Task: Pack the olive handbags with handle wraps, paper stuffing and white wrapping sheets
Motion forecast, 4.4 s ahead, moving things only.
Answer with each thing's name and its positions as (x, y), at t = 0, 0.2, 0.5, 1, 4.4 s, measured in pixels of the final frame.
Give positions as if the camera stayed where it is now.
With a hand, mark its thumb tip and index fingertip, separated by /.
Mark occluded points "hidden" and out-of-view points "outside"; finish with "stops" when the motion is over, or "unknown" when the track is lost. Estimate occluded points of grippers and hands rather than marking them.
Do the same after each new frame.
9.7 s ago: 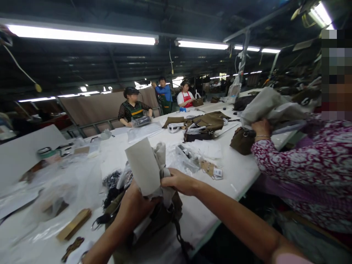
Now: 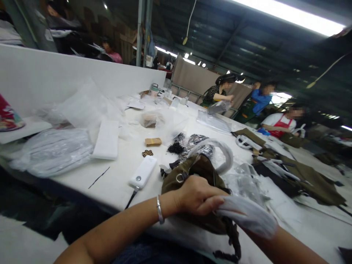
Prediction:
olive handbag with white-wrapped handles: (197, 194) (204, 200) (212, 200) (209, 199) (207, 198)
left hand: (223, 204)/(228, 199) (215, 194)/(211, 186) (177, 188)/(178, 193) (217, 226)/(232, 219) (187, 180)/(184, 168)

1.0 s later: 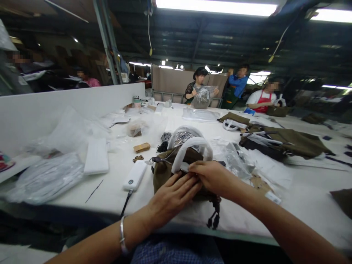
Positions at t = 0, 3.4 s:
olive handbag with white-wrapped handles: (181, 176) (189, 180)
left hand: (190, 196)/(200, 185) (165, 168)/(166, 160)
right hand: (201, 172)/(190, 174) (221, 179)/(217, 171)

